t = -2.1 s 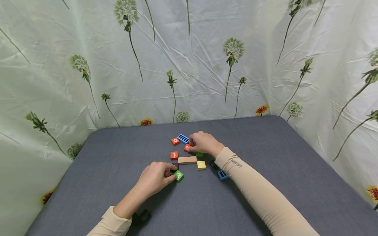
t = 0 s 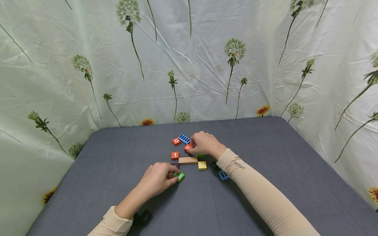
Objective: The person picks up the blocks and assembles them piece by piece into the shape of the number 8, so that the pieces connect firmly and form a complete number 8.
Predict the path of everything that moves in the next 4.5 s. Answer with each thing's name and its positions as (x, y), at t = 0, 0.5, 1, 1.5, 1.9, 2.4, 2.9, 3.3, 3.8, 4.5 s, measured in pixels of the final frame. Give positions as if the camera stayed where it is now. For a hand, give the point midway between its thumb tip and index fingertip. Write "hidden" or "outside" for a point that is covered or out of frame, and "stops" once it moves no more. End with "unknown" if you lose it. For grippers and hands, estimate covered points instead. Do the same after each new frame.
orange-red block with letter R: (188, 148) (190, 150) (191, 154) (194, 161) (197, 168) (199, 173) stops
right hand: (189, 150) (189, 153) (192, 157) (195, 164) (199, 170) (201, 175) (203, 179) stops

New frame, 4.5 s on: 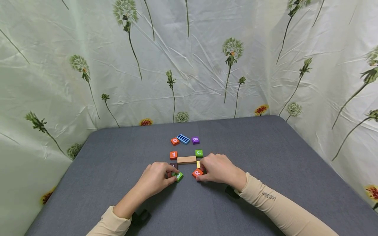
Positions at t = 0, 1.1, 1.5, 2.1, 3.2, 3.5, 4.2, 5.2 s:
left hand: (176, 178) (178, 162) (180, 164) (179, 164) (174, 178) stops
right hand: (200, 178) (200, 154) (199, 155) (199, 154) (224, 168) (228, 171) (231, 173) (231, 175)

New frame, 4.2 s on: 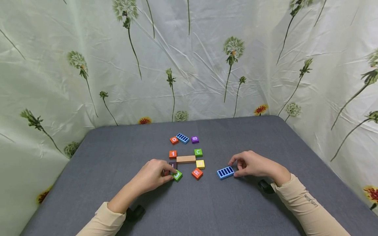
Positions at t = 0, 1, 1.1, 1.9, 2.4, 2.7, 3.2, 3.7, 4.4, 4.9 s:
blue striped rectangular block: (226, 172) (224, 173) (224, 173) (221, 175) (216, 178) (211, 180) (198, 184) (191, 185) (189, 186) (187, 183)
right hand: (231, 173) (231, 175) (231, 175) (228, 177) (223, 180) (217, 182) (205, 186) (199, 189) (194, 188) (192, 186)

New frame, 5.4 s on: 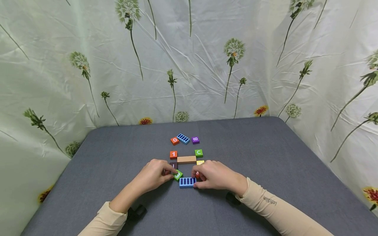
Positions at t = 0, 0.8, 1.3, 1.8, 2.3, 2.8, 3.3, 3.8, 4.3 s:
left hand: (172, 177) (172, 177) (173, 177) (173, 177) (174, 175) (168, 157) (168, 143) (170, 141) (171, 142)
right hand: (192, 184) (192, 183) (193, 182) (200, 167) (203, 155) stops

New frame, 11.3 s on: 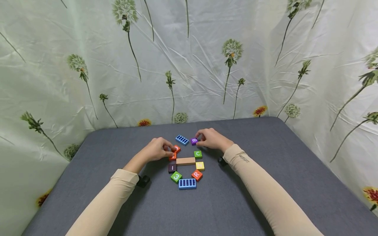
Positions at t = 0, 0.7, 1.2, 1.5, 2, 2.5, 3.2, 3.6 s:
right hand: (194, 142) (194, 142) (194, 146) (194, 147) (194, 148) (194, 148) (196, 151) (197, 155)

